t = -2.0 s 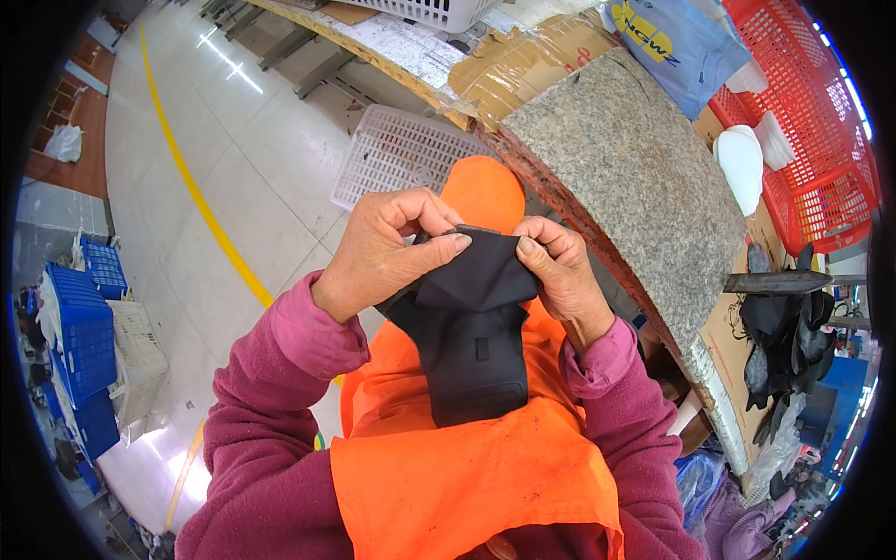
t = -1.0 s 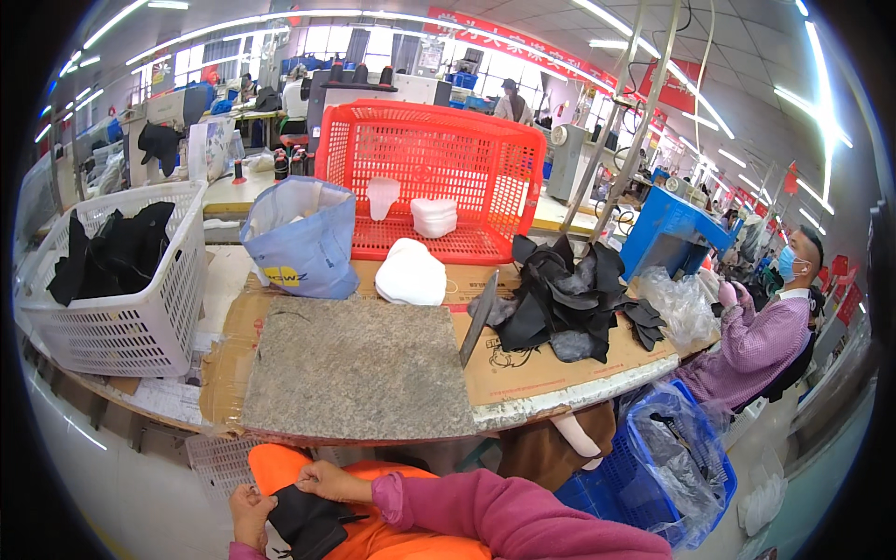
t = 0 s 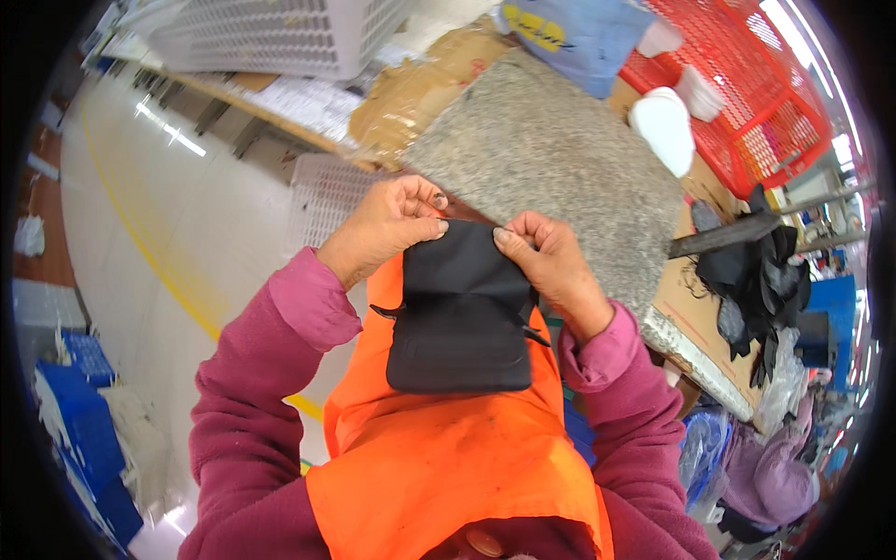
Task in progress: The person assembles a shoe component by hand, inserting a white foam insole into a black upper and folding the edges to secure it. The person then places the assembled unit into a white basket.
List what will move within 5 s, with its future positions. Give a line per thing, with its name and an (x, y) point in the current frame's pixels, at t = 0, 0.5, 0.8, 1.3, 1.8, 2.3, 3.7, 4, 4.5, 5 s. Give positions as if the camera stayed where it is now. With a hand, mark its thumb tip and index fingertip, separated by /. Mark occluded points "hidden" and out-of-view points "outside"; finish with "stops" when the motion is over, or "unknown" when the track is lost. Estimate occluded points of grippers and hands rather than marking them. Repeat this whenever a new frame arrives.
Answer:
black fabric shoe upper: (462, 301) (581, 235) (586, 243) (589, 255) (587, 239) (574, 244) (595, 247) (601, 252) (602, 260) (591, 253)
left hand: (443, 229)/(442, 207) (558, 194)/(565, 180) (567, 196)/(578, 188) (571, 214)/(584, 198) (584, 230)/(607, 187) (578, 234)/(607, 186) (559, 284)/(571, 253) (549, 269)/(563, 255) (556, 283)/(552, 279) (545, 278)/(539, 278)
right hand: (496, 237)/(501, 246) (593, 209)/(603, 213) (596, 218)/(611, 220) (595, 218)/(609, 218) (622, 297)/(629, 228) (596, 298)/(595, 249) (663, 281)/(653, 270) (559, 194)/(568, 192) (550, 199)/(571, 195) (552, 194)/(575, 185)

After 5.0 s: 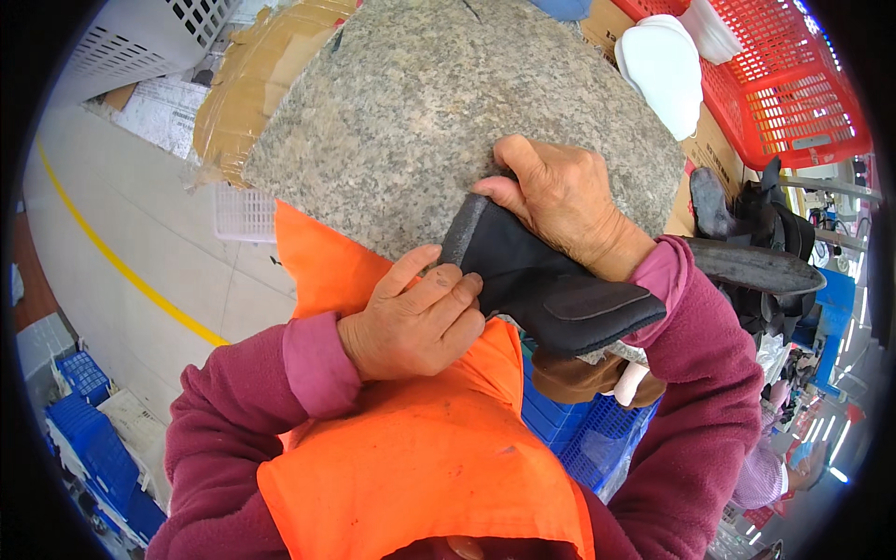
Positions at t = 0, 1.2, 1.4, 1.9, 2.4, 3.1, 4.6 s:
black fabric shoe upper: (532, 277) (525, 273) (525, 256) (513, 236) (523, 233) (512, 240) (325, 334)
left hand: (463, 310)/(454, 312) (441, 293)/(432, 304) (439, 289)/(444, 284) (426, 280)/(417, 279) (431, 284)/(440, 277) (416, 281)/(424, 277) (289, 288)/(291, 295)
right hand: (476, 183)/(515, 165) (483, 185)/(493, 191) (685, 161)/(553, 131) (802, 333)/(797, 244) (534, 354)/(592, 253) (551, 317)/(564, 300) (349, 279)/(364, 279)

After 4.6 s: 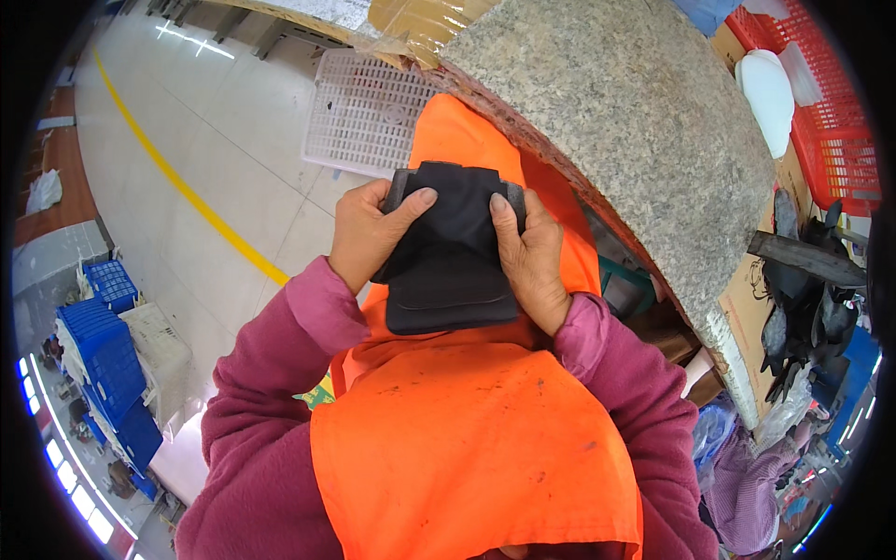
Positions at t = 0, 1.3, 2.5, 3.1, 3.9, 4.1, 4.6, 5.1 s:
black fabric shoe upper: (451, 249) (447, 251) (449, 257) (438, 265) (445, 263) (451, 263) (447, 248) (451, 253)
left hand: (428, 191)/(419, 204) (347, 151)/(368, 151) (478, 230)/(443, 129) (467, 198)/(442, 130) (481, 198)/(450, 129) (486, 182)/(448, 122) (477, 186)/(447, 127) (470, 172)/(447, 125)
right hand: (497, 196)/(503, 203) (494, 184)/(513, 179) (537, 197)/(532, 187) (484, 301)/(451, 244) (496, 278)/(467, 256) (501, 285)/(474, 264) (487, 244)/(473, 211) (442, 223)/(446, 169)

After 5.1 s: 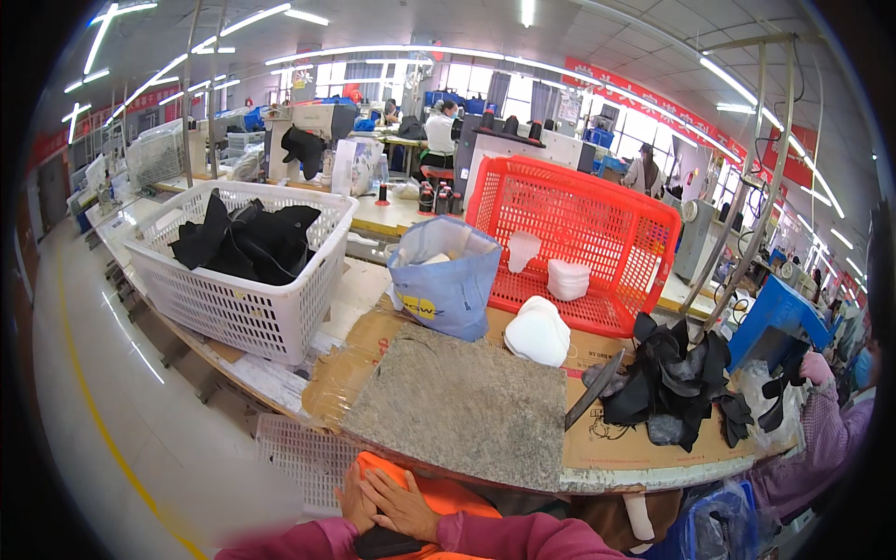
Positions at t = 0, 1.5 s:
black fabric shoe upper: (386, 538) (220, 172)
left hand: (382, 489)/(359, 464) (204, 168)/(202, 180)
right hand: (372, 516)/(362, 483) (512, 429)/(517, 409)

